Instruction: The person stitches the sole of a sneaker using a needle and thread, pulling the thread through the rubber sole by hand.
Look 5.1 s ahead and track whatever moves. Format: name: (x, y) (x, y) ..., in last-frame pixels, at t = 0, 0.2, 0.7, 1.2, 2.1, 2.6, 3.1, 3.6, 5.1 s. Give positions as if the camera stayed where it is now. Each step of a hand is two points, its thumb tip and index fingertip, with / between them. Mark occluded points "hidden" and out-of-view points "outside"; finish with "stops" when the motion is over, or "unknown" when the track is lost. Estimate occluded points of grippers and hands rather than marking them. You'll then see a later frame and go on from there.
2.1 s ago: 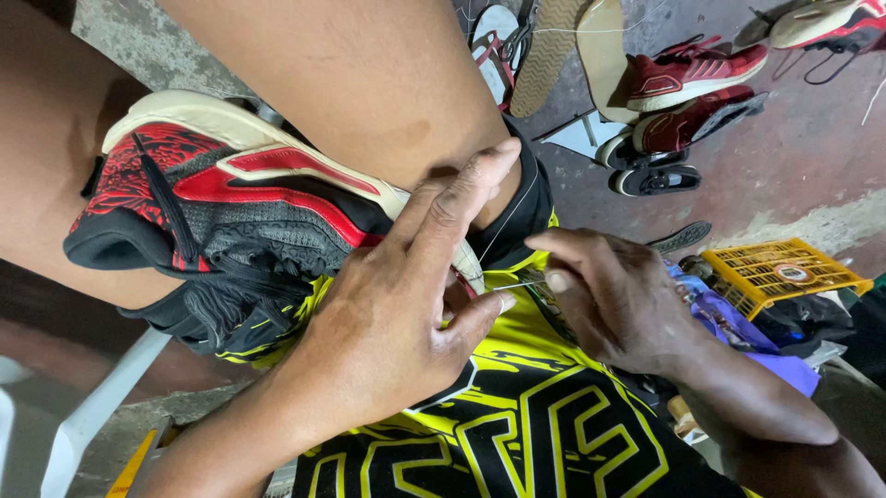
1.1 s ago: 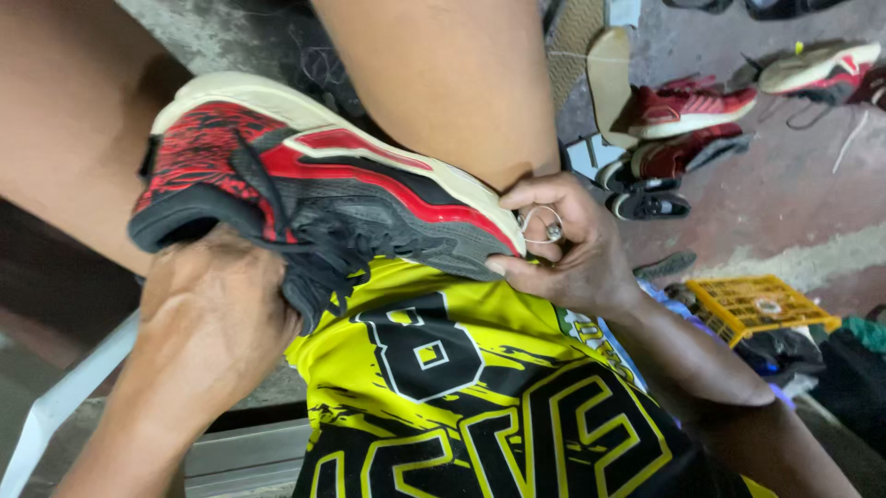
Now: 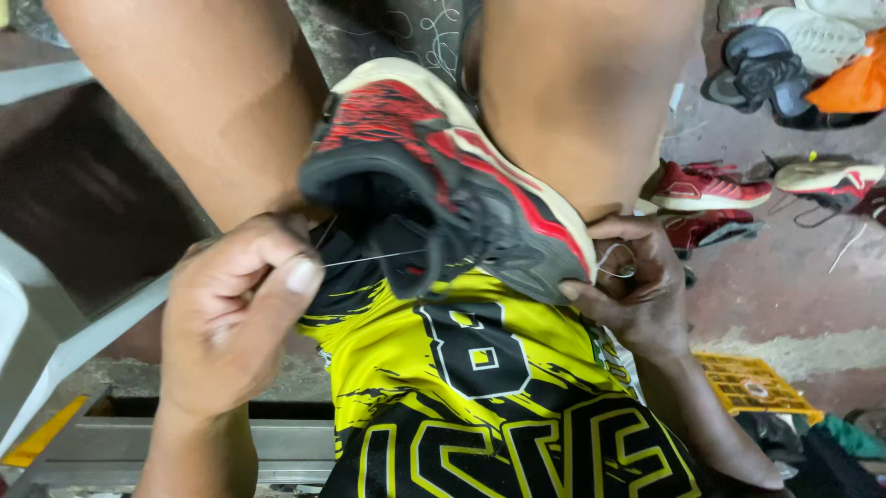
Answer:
red, black and grey sneaker with cream sole: (443, 194) (393, 188) (383, 201) (401, 192) (389, 190) (370, 195) (388, 180) (366, 172) (380, 191)
brass-handled stitching awl: (626, 271) (595, 276) (578, 275) (588, 268) (621, 274) (643, 277) (600, 264) (531, 237) (540, 284)
white stitching thread: (367, 259) (317, 258) (194, 214) (209, 201) (274, 195) (274, 195) (220, 205) (228, 209) (220, 212)
left hand: (304, 273)/(298, 293) (303, 252)/(293, 268) (105, 152)/(88, 155) (343, 254)/(339, 224) (397, 242)/(393, 198) (372, 270)/(372, 220) (377, 268)/(380, 223) (390, 258)/(403, 223) (366, 325)/(408, 240)
right hand: (566, 289)/(598, 238) (530, 295)/(563, 243) (519, 297)/(549, 242) (529, 292)/(559, 235) (602, 347)/(598, 236) (594, 287)/(602, 287) (580, 280)/(584, 292) (489, 234)/(529, 254) (595, 311)/(555, 277)

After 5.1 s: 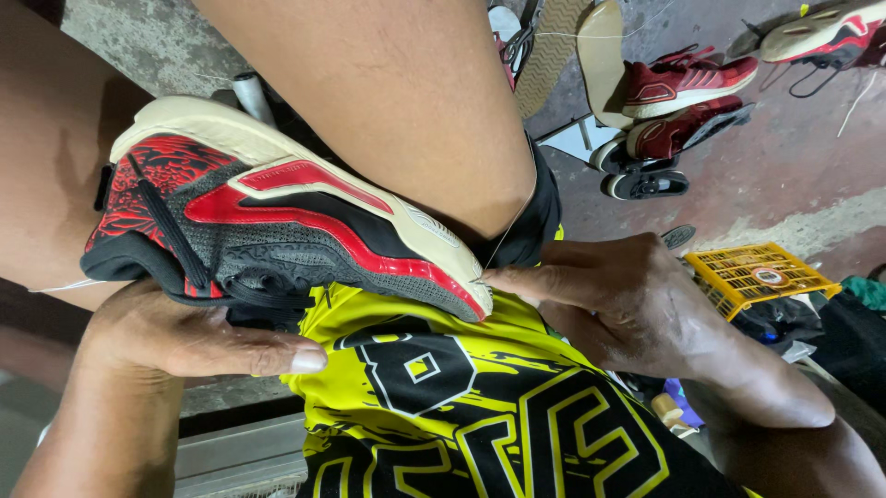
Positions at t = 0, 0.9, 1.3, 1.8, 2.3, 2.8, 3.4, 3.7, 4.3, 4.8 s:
red, black and grey sneaker with cream sole: (277, 221) (268, 227) (261, 216) (261, 217) (256, 223) (269, 216) (287, 215) (300, 227) (297, 209) (291, 214)
brass-handled stitching awl: (485, 281) hidden hidden (479, 272) (565, 266) (565, 266) (565, 266) (565, 266) (495, 258) hidden
white stitching thread: (69, 286) (69, 286) (69, 286) (69, 286) (145, 309) (199, 309) (34, 285) (115, 318) (519, 222) (530, 205)
left hand: (295, 368)/(323, 266) (324, 382)/(358, 277) (325, 363)/(358, 268) (333, 318)/(347, 266) (41, 336)/(61, 341) (213, 319)/(173, 327) (232, 291)/(232, 295) (324, 280)/(331, 273) (316, 263)/(333, 247) (321, 267)/(339, 244)
right hand: (550, 300)/(493, 274) (510, 314)/(488, 286) (491, 288)/(467, 266) (490, 281)/(483, 266) (317, 370)/(224, 339) (367, 355)/(326, 336) (378, 379)/(341, 356) (335, 423)/(321, 393) (538, 285)/(541, 242) (503, 270)/(488, 244)

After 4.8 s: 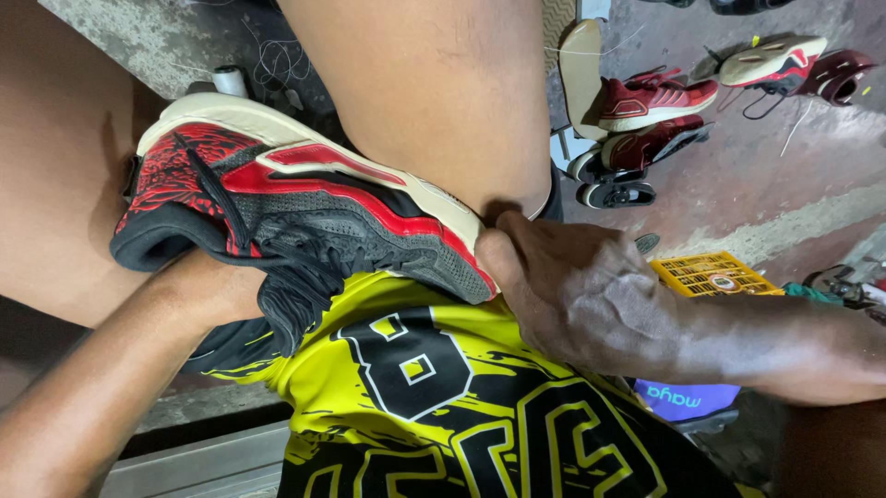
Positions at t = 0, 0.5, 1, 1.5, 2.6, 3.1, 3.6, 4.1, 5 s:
red, black and grey sneaker with cream sole: (298, 208) (290, 208) (297, 213) (296, 211) (310, 200) (280, 208) (294, 204) (304, 201) (295, 198)
brass-handled stitching awl: hidden hidden hidden hidden hidden (615, 230) (604, 226) (594, 221) (546, 263)
white stitching thread: (543, 205) (542, 205) (546, 216) (551, 230) (532, 245) (532, 271) (521, 201) (520, 257) (525, 308)
left hand: (327, 263)/(345, 240) (324, 265)/(341, 234) (319, 276)/(334, 241) (310, 279)/(326, 238) (510, 251)/(513, 234) (513, 298)/(547, 187) (532, 332)/(530, 145) (537, 336)/(538, 142) (537, 329)/(546, 161)
right hand: (523, 266)/(508, 240) (508, 273)/(496, 255) (536, 272)/(527, 242) (525, 269)/(626, 221) (551, 335)/(546, 249) (560, 266)/(561, 259) (726, 46)/(734, 49) (557, 228)/(551, 162) (494, 275)/(497, 262)

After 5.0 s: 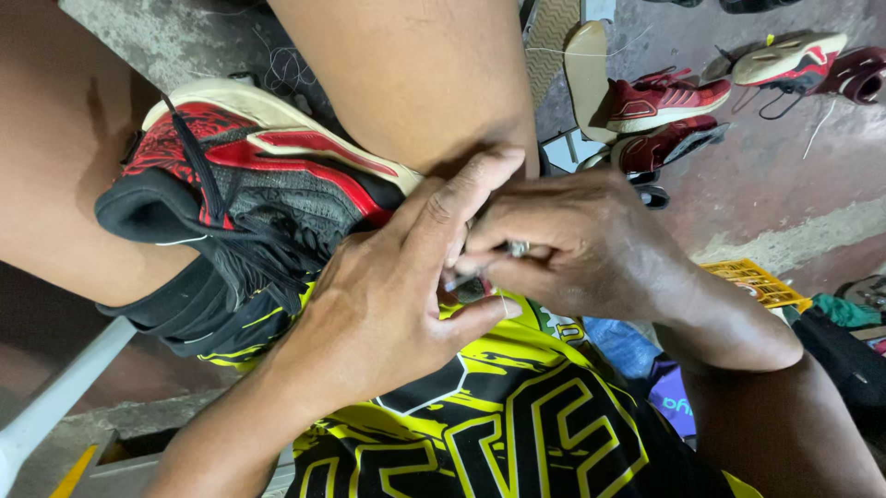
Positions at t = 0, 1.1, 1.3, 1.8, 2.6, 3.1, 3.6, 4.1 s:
red, black and grey sneaker with cream sole: (270, 187) (270, 191) (293, 214) (278, 221) (306, 220) (284, 210) (278, 217) (276, 223)
brass-handled stitching awl: (518, 249) (533, 271) (591, 247) (517, 217) (531, 226) (516, 248) (541, 240) (569, 230)
white stitching thread: (496, 293) (502, 284) (530, 245) (501, 218) (95, 278) (78, 266) (500, 229) (499, 253)
left hand: (509, 315)/(499, 142) (470, 299)/(487, 204) (202, 287)/(219, 254) (251, 301)/(224, 303) (230, 325)/(227, 276) (257, 310)/(242, 285) (285, 292)/(271, 272) (274, 265)/(268, 284)
right hand: (470, 263)/(471, 250) (534, 288)/(521, 239) (577, 280)/(567, 209) (462, 277)/(474, 208) (483, 265)/(494, 194) (463, 289)/(471, 222) (524, 307)/(513, 178) (520, 259)/(531, 253)

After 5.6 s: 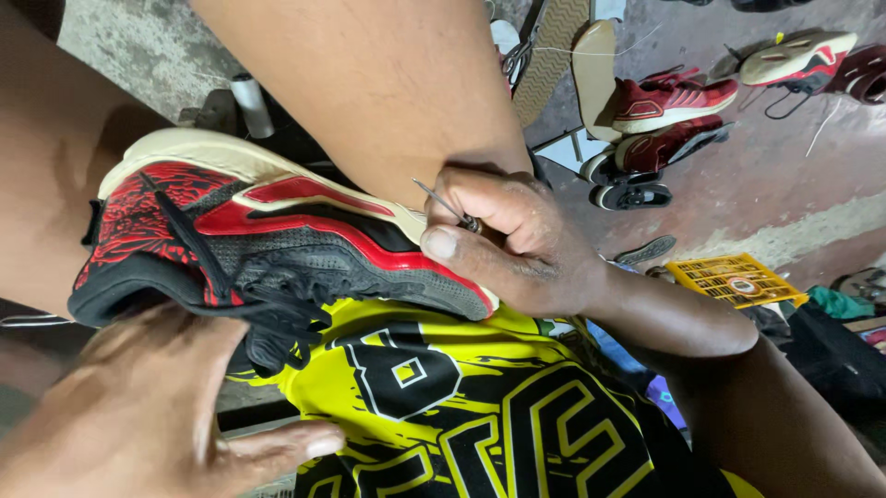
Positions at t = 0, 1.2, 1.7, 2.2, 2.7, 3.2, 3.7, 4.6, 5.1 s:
red, black and grey sneaker with cream sole: (277, 242) (283, 244) (277, 242) (277, 238) (271, 240) (273, 239) (275, 234) (229, 241) (249, 224)
brass-handled stitching awl: (467, 221) (470, 279) (468, 270) (467, 268) (467, 260) (467, 269) hidden hidden (561, 225)
white stitching thread: (35, 322) (35, 322) (35, 322) (35, 322) (35, 322) (35, 322) (35, 322) (207, 317) (249, 273)
left hand: (304, 427)/(269, 300) (320, 364)/(327, 268) (324, 363)/(332, 271) (322, 366)/(337, 279) (314, 363)/(350, 328) (306, 279)/(362, 321) (300, 274)/(367, 319) (109, 373)/(149, 384) (223, 326)/(106, 310)
right hand: (431, 239)/(452, 246) (530, 294)/(483, 263) (534, 290)/(486, 260) (543, 297)/(485, 256) (546, 310)/(493, 255) (524, 314)/(486, 270) (490, 310)/(491, 278) (396, 362)/(355, 296) (348, 349)/(322, 340)

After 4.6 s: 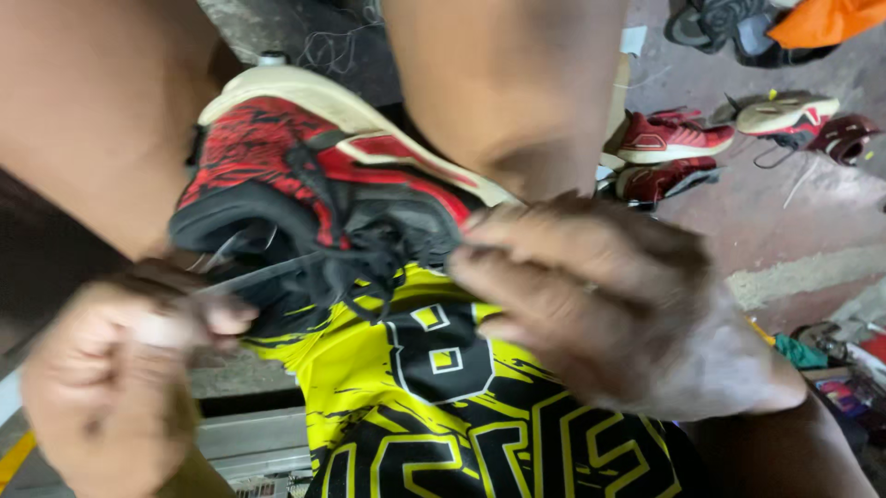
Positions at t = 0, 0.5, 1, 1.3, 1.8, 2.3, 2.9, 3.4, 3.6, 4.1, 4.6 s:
red, black and grey sneaker with cream sole: (332, 187) (322, 183) (335, 180) (350, 171) (361, 218) (339, 218) (337, 215) (332, 208) (333, 208) (329, 199) (329, 200)
brass-handled stitching awl: hidden (622, 223) (622, 223) (622, 223) (622, 223) (552, 244) (519, 242) (518, 243) (525, 247) (535, 249) (545, 251)
white stitching thread: (249, 277) (273, 246) (134, 274) (565, 202) (583, 207) (581, 204) (578, 201) (570, 206) (565, 217) (549, 236) (533, 254)
left hand: (166, 314)/(197, 333) (265, 288)/(163, 251) (213, 370)/(218, 362) (322, 250)/(315, 234) (355, 270)/(372, 255) (350, 258)/(369, 242) (348, 259)/(369, 236) (343, 259)/(364, 230) (345, 257)/(366, 226) (345, 262)/(364, 228) (347, 272)/(365, 231)
right hand: (469, 331)/(456, 254) (402, 320)/(378, 308) (415, 321)/(395, 304) (420, 353)/(396, 327) (363, 394)/(380, 371) (584, 264)/(577, 250) (561, 265)/(553, 256) (553, 277)/(539, 251) (560, 276)/(552, 248) (571, 260)/(560, 239) (542, 276)/(601, 244)

